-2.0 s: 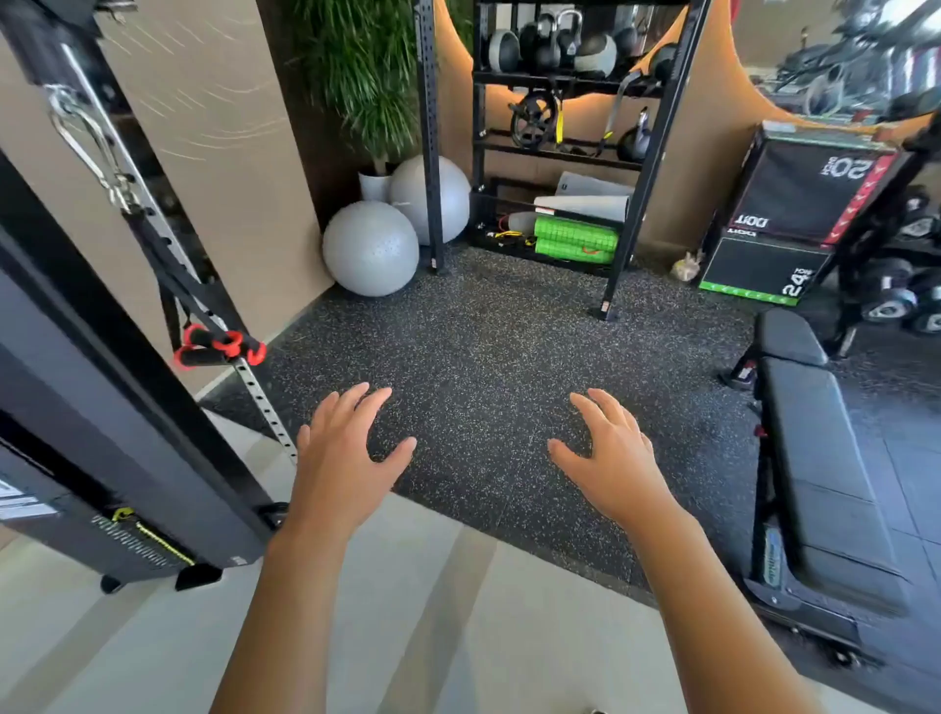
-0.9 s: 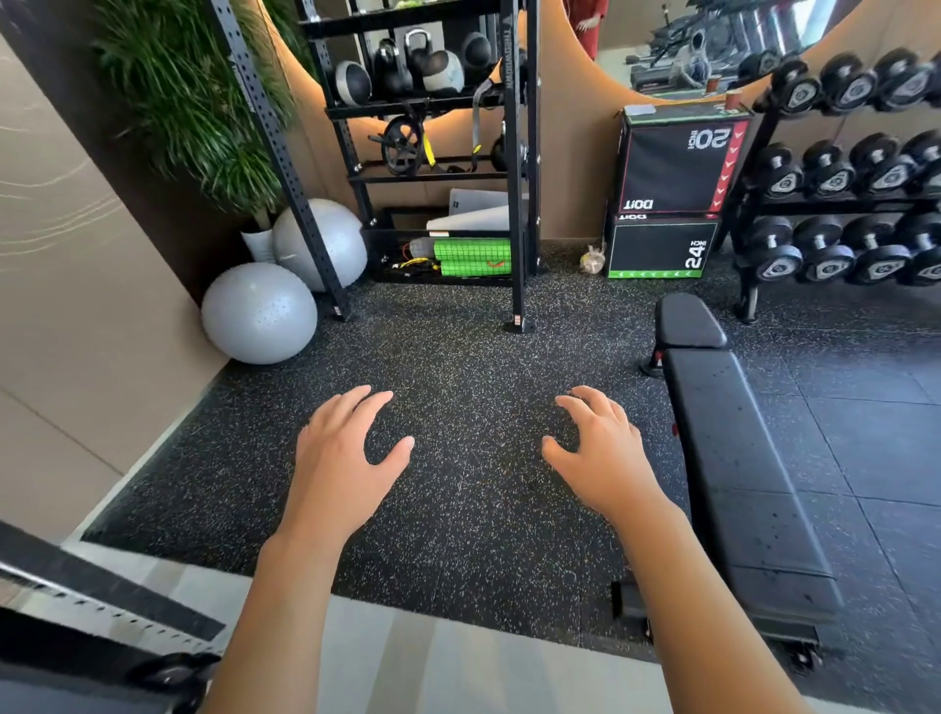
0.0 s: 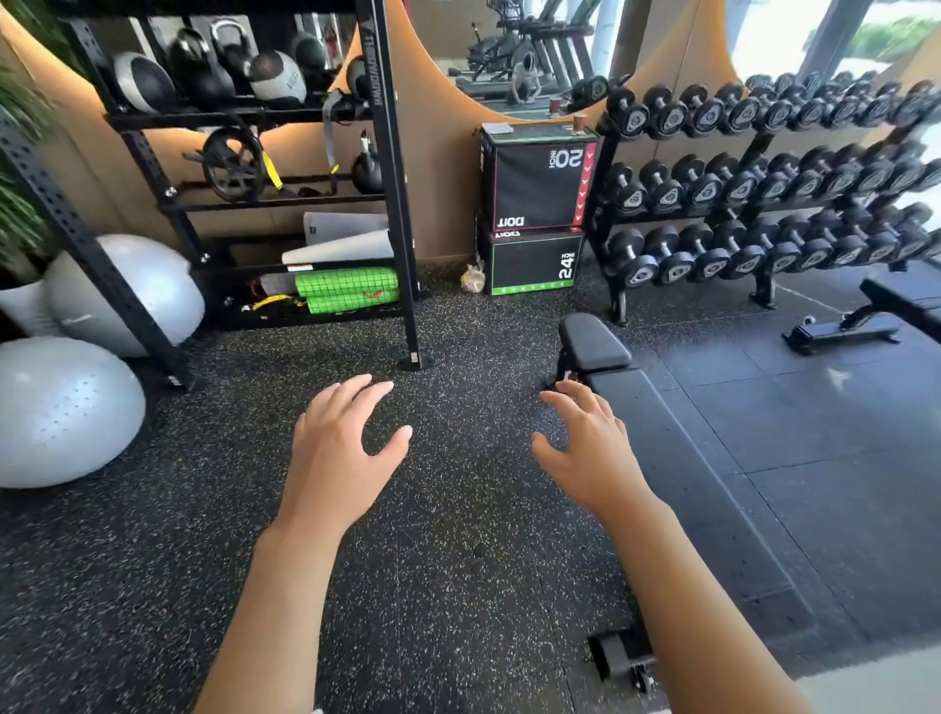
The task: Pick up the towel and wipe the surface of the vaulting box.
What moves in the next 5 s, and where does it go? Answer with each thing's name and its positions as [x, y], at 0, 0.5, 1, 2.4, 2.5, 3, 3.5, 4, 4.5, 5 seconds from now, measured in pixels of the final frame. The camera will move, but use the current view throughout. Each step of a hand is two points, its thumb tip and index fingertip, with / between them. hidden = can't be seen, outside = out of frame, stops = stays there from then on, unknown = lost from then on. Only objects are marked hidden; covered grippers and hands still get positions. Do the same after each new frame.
left hand: [404, 425]/[387, 381] [373, 379]/[360, 342] [435, 295]/[425, 269] [460, 161]/[457, 147] [460, 158]/[459, 145] [477, 132]/[474, 120] [491, 125]/[488, 115] [488, 99]/[488, 91] [498, 100]/[498, 92] [522, 95]/[520, 88]
right hand: [533, 432]/[544, 392] [488, 383]/[499, 349] [524, 308]/[530, 288] [510, 179]/[520, 170] [510, 177]/[521, 168] [517, 145]/[524, 138] [522, 133]/[528, 127] [516, 109]/[523, 104] [524, 108]/[530, 104] [544, 103]/[548, 100]

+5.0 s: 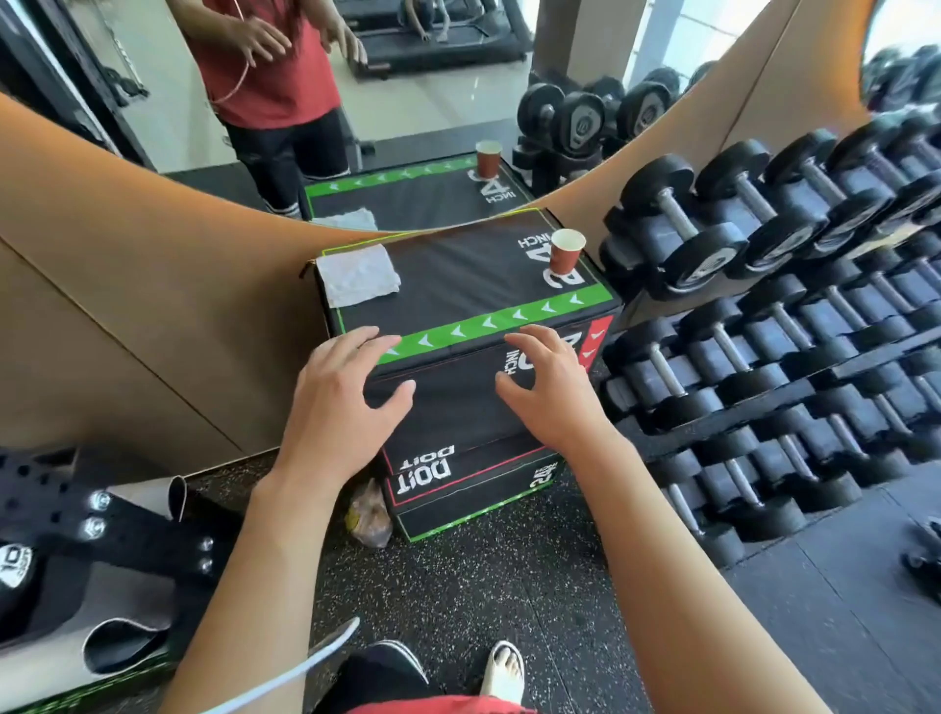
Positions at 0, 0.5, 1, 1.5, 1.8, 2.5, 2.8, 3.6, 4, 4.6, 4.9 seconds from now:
small white towel: [357, 275] [357, 275] [357, 275] [357, 275] [353, 266] [459, 292] [453, 295] [449, 313] [445, 314] [452, 304] [465, 287]
left hand: [405, 383]/[395, 338] [378, 293]/[371, 260] [334, 265]/[331, 240] [312, 283]/[306, 264] [320, 292]/[312, 274] [412, 309]/[411, 292] [429, 332]/[418, 306] [428, 332]/[414, 302] [427, 332]/[416, 302] [428, 314]/[420, 285] [436, 288]/[434, 260]
right hand: [500, 376]/[510, 341] [458, 301]/[467, 275] [406, 282]/[415, 262] [345, 276]/[343, 260] [351, 289]/[353, 279] [444, 314]/[455, 307] [443, 310]/[450, 285] [437, 312]/[454, 306] [438, 320]/[449, 302] [452, 297]/[462, 293] [466, 280]/[477, 277]

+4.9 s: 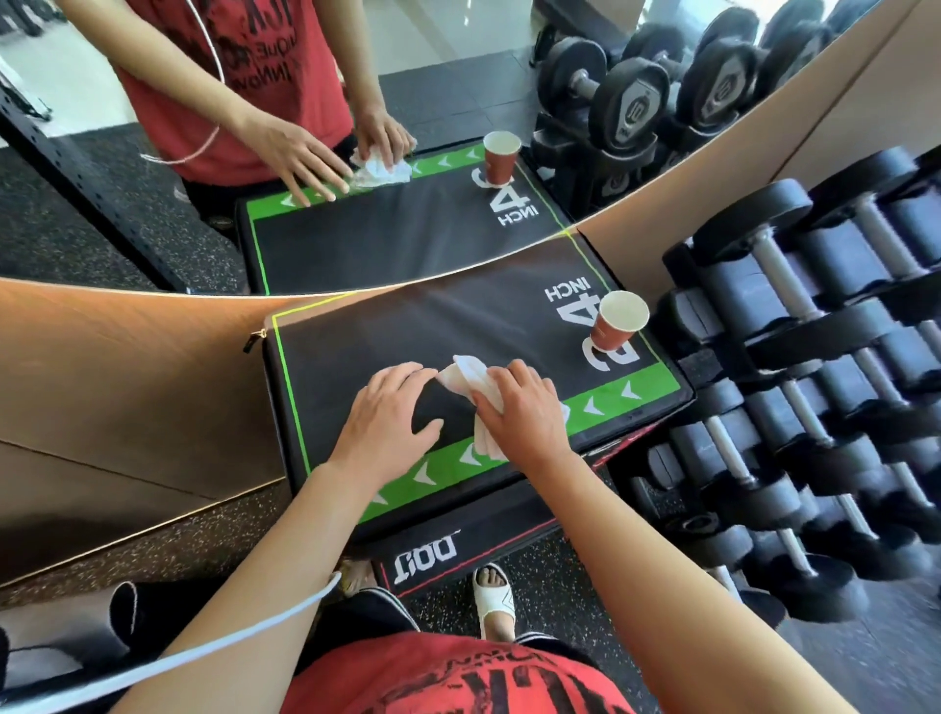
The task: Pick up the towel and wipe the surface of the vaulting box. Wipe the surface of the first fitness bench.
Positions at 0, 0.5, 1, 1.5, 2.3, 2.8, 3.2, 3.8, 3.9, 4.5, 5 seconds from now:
small white towel: [478, 389] [527, 499] outside outside hidden hidden hidden outside outside outside outside
left hand: [437, 416]/[432, 368] [463, 482]/[482, 425] outside outside unknown
right hand: [480, 392]/[495, 380] [531, 490]/[556, 482] outside outside unknown

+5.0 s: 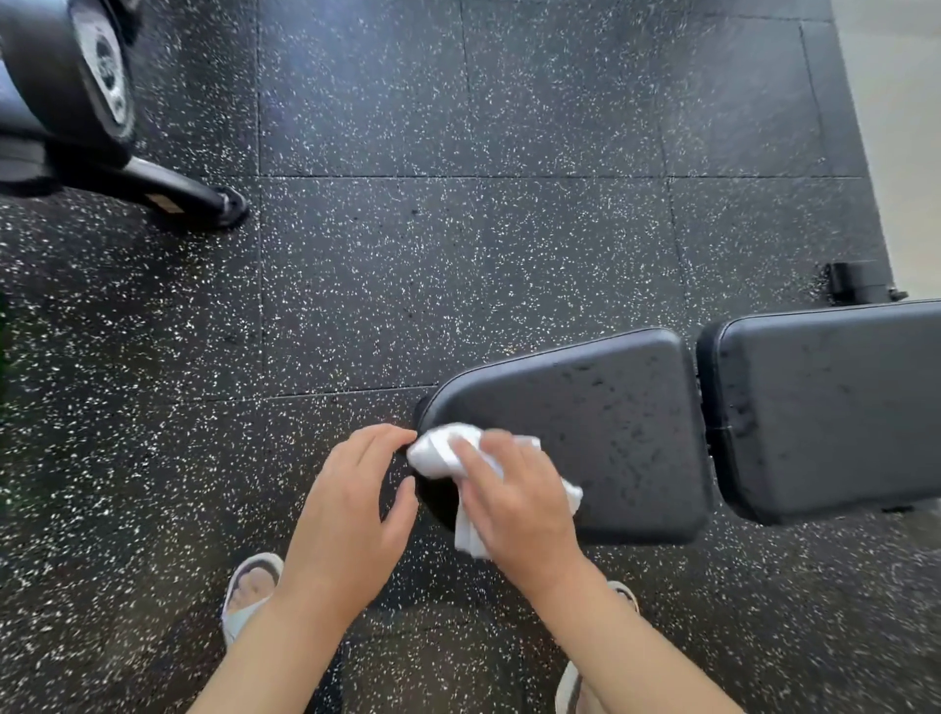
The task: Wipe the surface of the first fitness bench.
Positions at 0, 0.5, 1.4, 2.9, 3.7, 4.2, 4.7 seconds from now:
small white towel: [468, 461] [485, 475] [498, 450] [517, 363] [599, 369] [535, 412] [608, 390]
left hand: [407, 485]/[415, 439] [433, 519]/[416, 456] [435, 494]/[426, 447] [466, 399]/[469, 363] stops
right hand: [473, 465]/[466, 436] [484, 487]/[481, 454] [496, 450]/[496, 423] [517, 357]/[518, 331] [612, 363]/[618, 336] [537, 415]/[538, 385] [615, 389]/[626, 366]

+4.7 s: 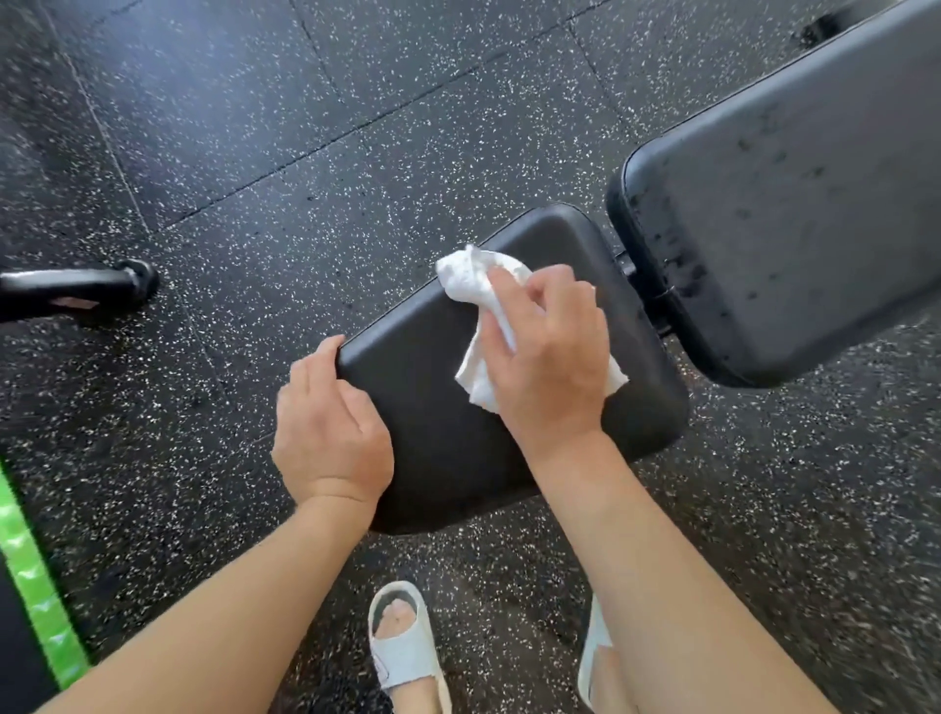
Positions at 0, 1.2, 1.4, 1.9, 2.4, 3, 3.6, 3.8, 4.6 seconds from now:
small white towel: [491, 309] [609, 379] [559, 282] [471, 290] [342, 369] [354, 502] [329, 507] [442, 467] [608, 348]
left hand: [339, 385]/[334, 337] [339, 385]/[334, 334] [338, 384]/[332, 335] [341, 385]/[335, 340] [305, 405]/[309, 377] [261, 547]/[269, 516] [247, 537]/[221, 503] [312, 490]/[295, 438] [482, 365]/[491, 308]
right hand: [497, 304]/[501, 271] [614, 381]/[616, 342] [566, 277]/[563, 240] [466, 271]/[479, 263] [325, 341]/[356, 348] [381, 516]/[354, 492] [345, 518]/[325, 497] [462, 470]/[436, 445] [616, 346]/[629, 299]

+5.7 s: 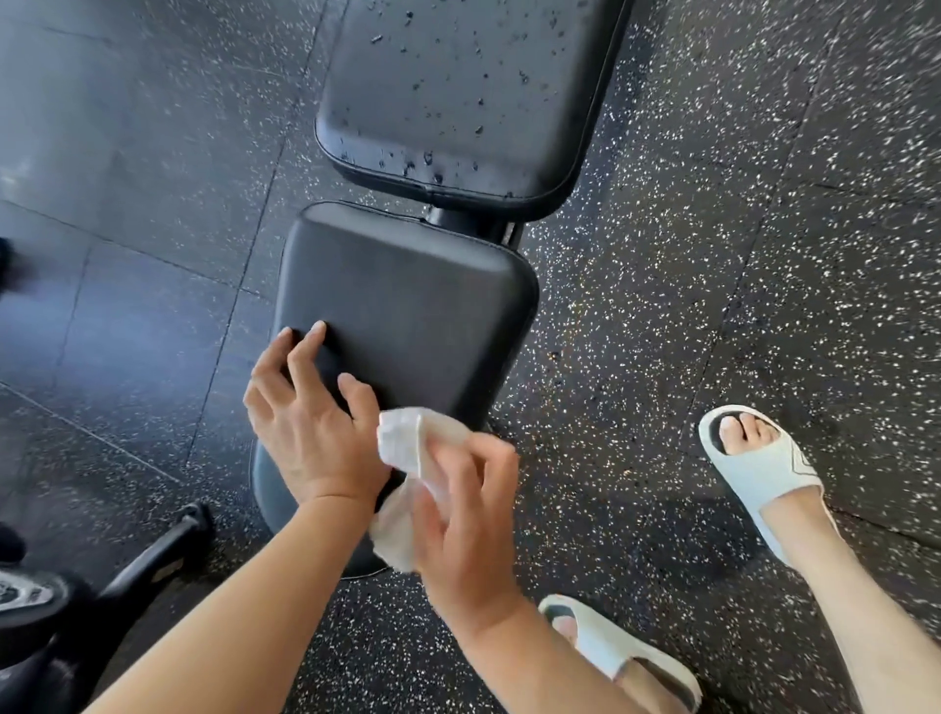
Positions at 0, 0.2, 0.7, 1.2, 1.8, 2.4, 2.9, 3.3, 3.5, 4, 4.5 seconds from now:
small white towel: [412, 471] [414, 491] [408, 519] [488, 348] [477, 325] [325, 258] [298, 256] [295, 284] [258, 333] [275, 293] [270, 251]
left hand: [344, 383]/[317, 333] [343, 383]/[318, 334] [340, 382]/[317, 334] [340, 383]/[318, 335] [339, 385]/[314, 334] [345, 383]/[320, 336] [356, 381]/[323, 332] [362, 383]/[331, 332] [365, 387]/[335, 334] [364, 390]/[344, 338] [362, 388]/[343, 337]
right hand: [420, 476]/[426, 423] [426, 493]/[433, 440] [422, 507]/[444, 467] [509, 345]/[527, 320] [486, 325]/[497, 287] [305, 238]/[289, 207] [272, 257]/[272, 245] [242, 301]/[287, 290] [200, 374]/[261, 371] [248, 315]/[270, 322] [247, 267]/[270, 280]

